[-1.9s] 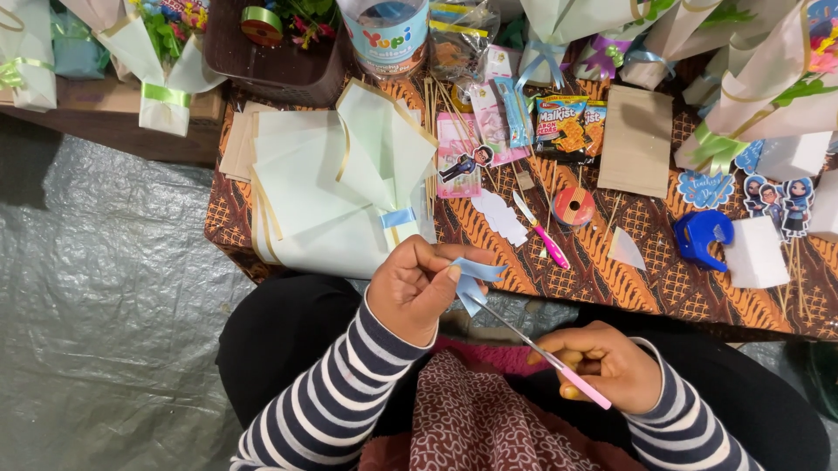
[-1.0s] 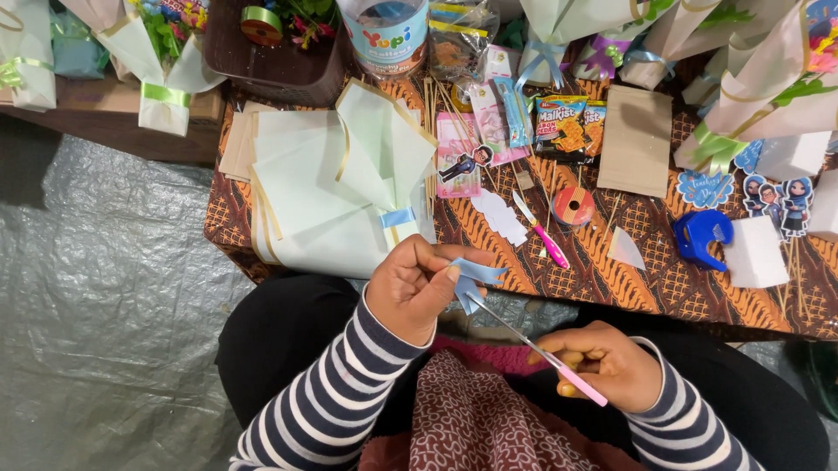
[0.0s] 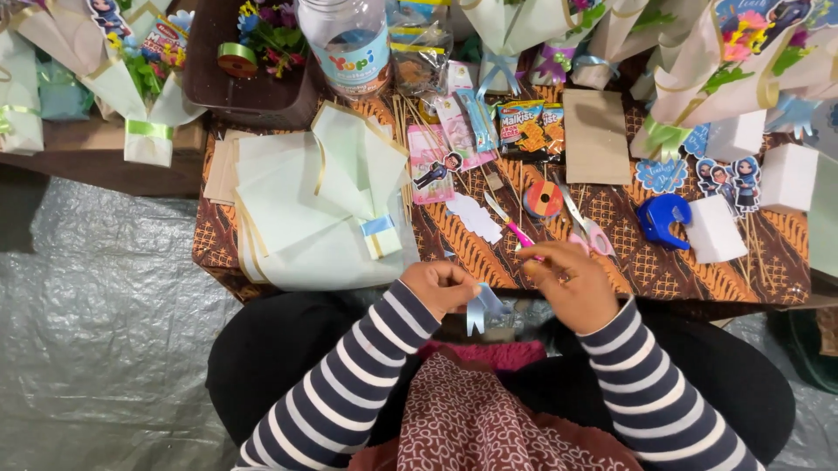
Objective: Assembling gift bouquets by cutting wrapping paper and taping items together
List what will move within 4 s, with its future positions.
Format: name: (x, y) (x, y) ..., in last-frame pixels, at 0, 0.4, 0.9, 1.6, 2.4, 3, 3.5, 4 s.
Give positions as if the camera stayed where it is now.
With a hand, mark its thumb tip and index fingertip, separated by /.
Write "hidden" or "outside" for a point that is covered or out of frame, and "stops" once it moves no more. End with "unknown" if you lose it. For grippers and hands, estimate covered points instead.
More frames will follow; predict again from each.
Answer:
light blue ribbon bow: (481, 305) (478, 321) (470, 291) (455, 287) (471, 287) (475, 293) (477, 295) (469, 296)
gold-edged paper bouquet cone: (364, 177) (364, 177) (361, 175) (390, 170) (478, 161) (486, 165) (483, 168) (475, 170)
left hand: (473, 293)/(476, 290) (473, 306)/(473, 305) (363, 228)/(333, 224) (406, 247)/(385, 229) (469, 274)/(453, 235) (489, 290)/(468, 246) (485, 294)/(460, 240) (475, 284)/(454, 243)
right hand: (525, 266)/(519, 254) (485, 308)/(485, 300) (490, 281)/(485, 276) (471, 277)/(466, 275) (488, 275)/(489, 273) (489, 269)/(493, 273) (490, 268)/(497, 272) (480, 267)/(496, 278)

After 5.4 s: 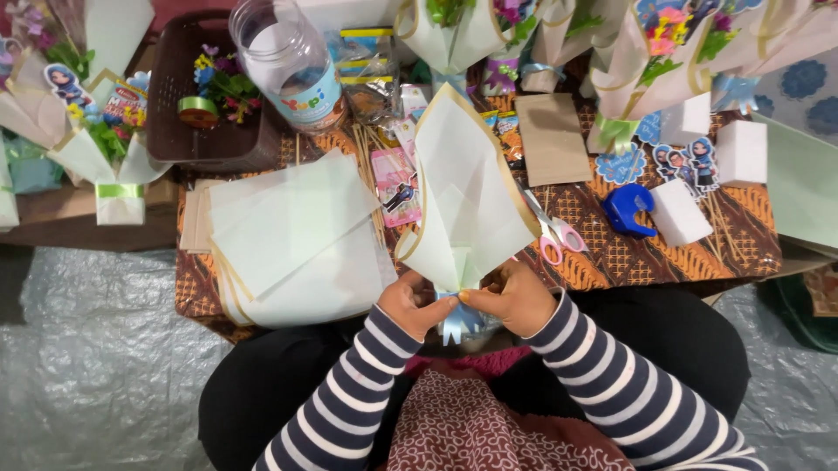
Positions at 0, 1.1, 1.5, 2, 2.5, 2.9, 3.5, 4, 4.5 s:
light blue ribbon bow: (457, 318) (455, 262) (386, 233) (369, 219) (350, 231) (351, 216) (355, 230) (411, 248) (447, 253)
gold-edged paper bouquet cone: (461, 203) (420, 169) (302, 145) (283, 141) (248, 159) (264, 138) (274, 144) (344, 162) (409, 155)
blue tape dispenser: (628, 209) (628, 209) (628, 209) (628, 209) (627, 203) (615, 200) (501, 217) (420, 259) (420, 259)
left hand: (454, 306)/(440, 279) (443, 256)/(437, 228) (369, 232)/(362, 214) (367, 214)/(360, 234) (330, 232)/(319, 212) (333, 215)/(326, 201) (346, 224)/(331, 216) (410, 237)/(397, 201) (442, 251)/(434, 211)
right hand: (465, 300)/(470, 282) (604, 262)/(606, 226) (676, 203)/(670, 192) (559, 218)/(566, 218) (618, 227)/(653, 180) (609, 217)/(649, 170) (502, 225)/(529, 189) (490, 243)/(491, 239) (458, 267)/(456, 257)

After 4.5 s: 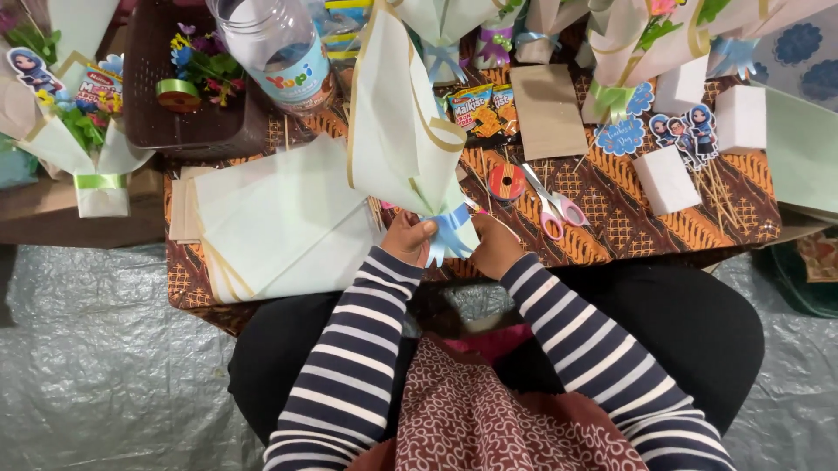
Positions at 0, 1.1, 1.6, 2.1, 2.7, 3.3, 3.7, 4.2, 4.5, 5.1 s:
light blue ribbon bow: (449, 232) (459, 231) (459, 230) (460, 232) (461, 232) (475, 248) (486, 283) (487, 277) (482, 276) (464, 252)
gold-edged paper bouquet cone: (406, 131) (425, 133) (427, 133) (428, 134) (431, 133) (474, 135) (500, 161) (511, 155) (511, 155) (489, 153)
left hand: (444, 230)/(434, 189) (453, 229)/(443, 196) (453, 227)/(445, 197) (455, 225)/(448, 196) (455, 228)/(447, 199) (477, 240)/(454, 225) (492, 271)/(466, 254) (494, 275)/(470, 249) (489, 271)/(469, 254) (465, 250)/(450, 240)
right hand: (460, 246)/(458, 236) (485, 255)/(484, 260) (486, 257)/(487, 264) (487, 260)/(491, 267) (476, 260)/(479, 260) (531, 259)/(569, 181) (496, 269)/(552, 192) (494, 259)/(561, 199) (487, 261)/(552, 207) (547, 274)/(548, 276)

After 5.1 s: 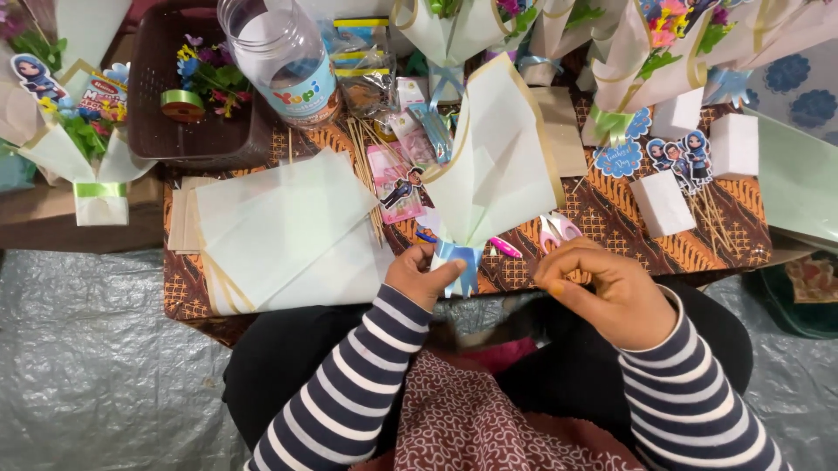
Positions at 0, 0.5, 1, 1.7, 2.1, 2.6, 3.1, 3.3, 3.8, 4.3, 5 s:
light blue ribbon bow: (461, 267) (485, 273) (481, 272) (474, 267) (473, 266) (471, 266) (471, 267) (471, 266) (471, 267) (469, 266) (474, 276)
gold-edged paper bouquet cone: (487, 170) (522, 183) (513, 164) (489, 145) (486, 144) (484, 145) (484, 145) (483, 145) (483, 139) (499, 143) (491, 149)
left hand: (462, 265)/(447, 254) (488, 276)/(470, 263) (486, 269)/(469, 253) (482, 259)/(462, 247) (481, 258)/(462, 246) (479, 256)/(461, 246) (478, 257)/(460, 245) (476, 258)/(458, 245) (474, 260)/(448, 244) (472, 267)/(439, 246) (475, 278)/(452, 254)
right hand: (544, 291)/(545, 293) (502, 287)/(503, 289) (491, 268)/(495, 254) (466, 255)/(475, 235) (471, 250)/(480, 240) (468, 246)/(467, 243) (465, 245)/(463, 244) (464, 247)/(463, 246) (468, 246)/(463, 244) (468, 249)/(503, 237) (471, 255)/(528, 233)

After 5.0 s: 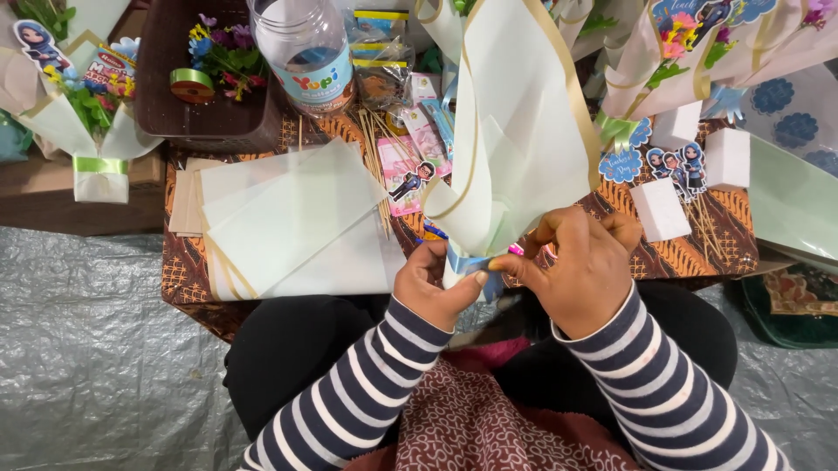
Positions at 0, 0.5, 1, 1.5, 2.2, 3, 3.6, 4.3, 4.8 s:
light blue ribbon bow: (486, 276) (493, 291) (508, 315) (508, 318) (509, 310) (492, 289) (493, 303) (481, 291) (451, 279)
gold-edged paper bouquet cone: (511, 150) (535, 178) (584, 213) (586, 220) (576, 228) (518, 182) (502, 184) (421, 193) (397, 186)
left hand: (484, 279)/(461, 254) (501, 292)/(483, 282) (506, 311)/(489, 293) (508, 316)/(489, 296) (503, 313)/(484, 293) (497, 290)/(477, 275) (499, 310)/(480, 260) (489, 284)/(457, 269) (444, 269)/(430, 259)
right hand: (487, 255)/(545, 236) (574, 266)/(589, 270) (494, 291)/(510, 274) (489, 292)/(512, 284) (482, 241)/(488, 243) (517, 288)/(563, 235) (492, 288)/(537, 224) (499, 308)/(514, 259) (480, 330)/(475, 307)

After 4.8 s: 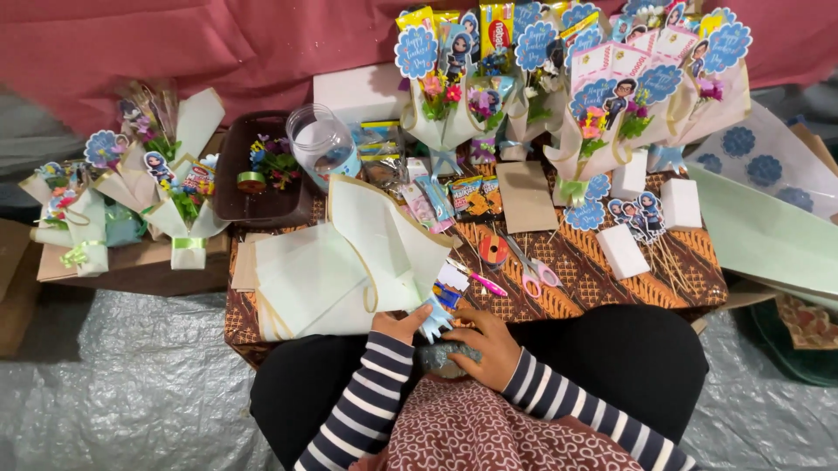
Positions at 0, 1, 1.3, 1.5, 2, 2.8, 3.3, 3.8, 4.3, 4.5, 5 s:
light blue ribbon bow: (435, 318) (355, 290) (359, 288) (363, 285) (377, 303) (404, 340) (426, 369) hidden hidden hidden hidden
gold-edged paper bouquet cone: (390, 249) (307, 241) (310, 241) (316, 237) (339, 246) (447, 301) (437, 290) (431, 277) (425, 296) (424, 300) (408, 305)
light blue snack packet on a skewer: (435, 199) (435, 199) (435, 199) (441, 194) (464, 188) (509, 243) (492, 220) (587, 242) (423, 246) (416, 242) (377, 241)
left hand: (428, 310)/(418, 303) (358, 281)/(337, 276) (359, 281)/(342, 275) (361, 282)/(344, 272) (383, 296)/(366, 286) (442, 352)/(441, 315) (421, 350)/(430, 312) (435, 337)/(425, 299) (444, 347)/(440, 295) (445, 347)/(440, 302) (441, 339)/(434, 296)
right hand: (453, 356)/(447, 337) (516, 269)/(515, 265) (455, 230)/(466, 221) (467, 225)/(470, 223) (465, 240)/(466, 234) (476, 279)/(472, 246) (498, 231)/(507, 212) (587, 275)/(594, 214) (423, 286)/(418, 239) (415, 285)/(412, 238) (388, 278)/(375, 234)

